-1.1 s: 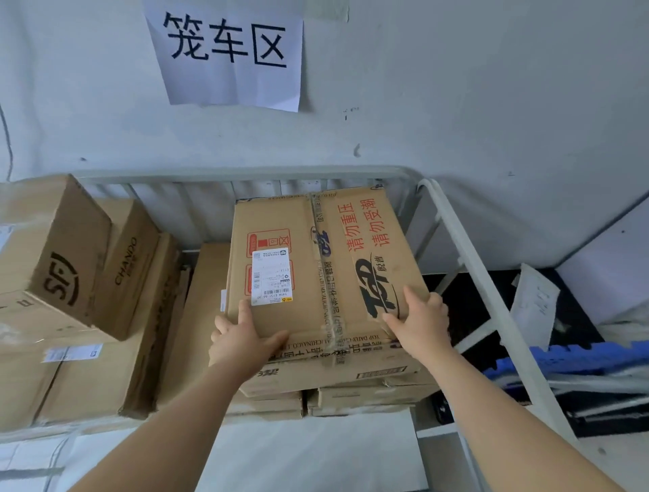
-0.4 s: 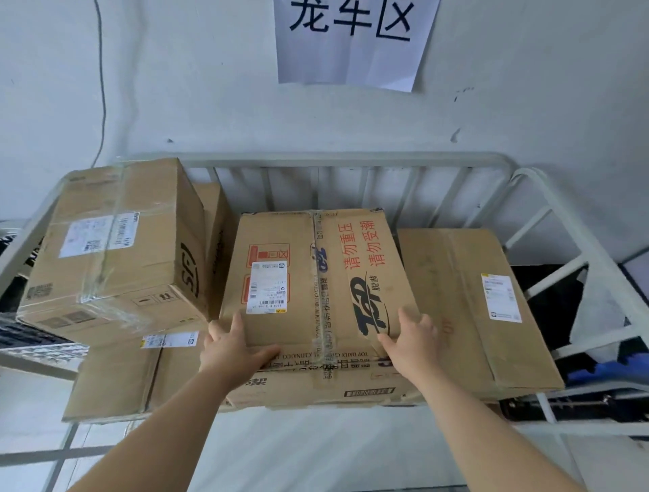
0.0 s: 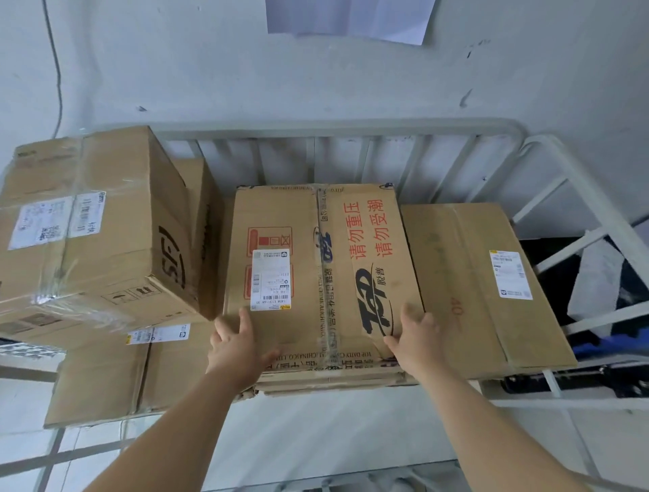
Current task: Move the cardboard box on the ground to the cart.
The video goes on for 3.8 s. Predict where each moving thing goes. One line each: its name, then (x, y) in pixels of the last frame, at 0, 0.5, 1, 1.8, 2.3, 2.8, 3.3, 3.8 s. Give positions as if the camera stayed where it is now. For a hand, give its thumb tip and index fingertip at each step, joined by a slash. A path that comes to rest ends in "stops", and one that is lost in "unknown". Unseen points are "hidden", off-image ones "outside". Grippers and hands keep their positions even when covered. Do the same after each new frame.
small taped SF cardboard box with white label: (91, 233) (91, 233) (127, 231) (76, 340) (75, 415) (113, 393) (140, 350) (138, 349)
left hand: (283, 344)/(241, 303) (227, 264)/(224, 251) (46, 266)/outside outside outside (94, 443)/(78, 486) (130, 387)/(130, 422) (115, 422)/(128, 420)
right hand: (386, 331)/(408, 300) (310, 264)/(321, 242) (131, 228)/(164, 221) (73, 366)/(98, 359) (72, 421)/(72, 409) (135, 364)/(133, 334) (182, 314)/(197, 286) (222, 311)/(229, 299)

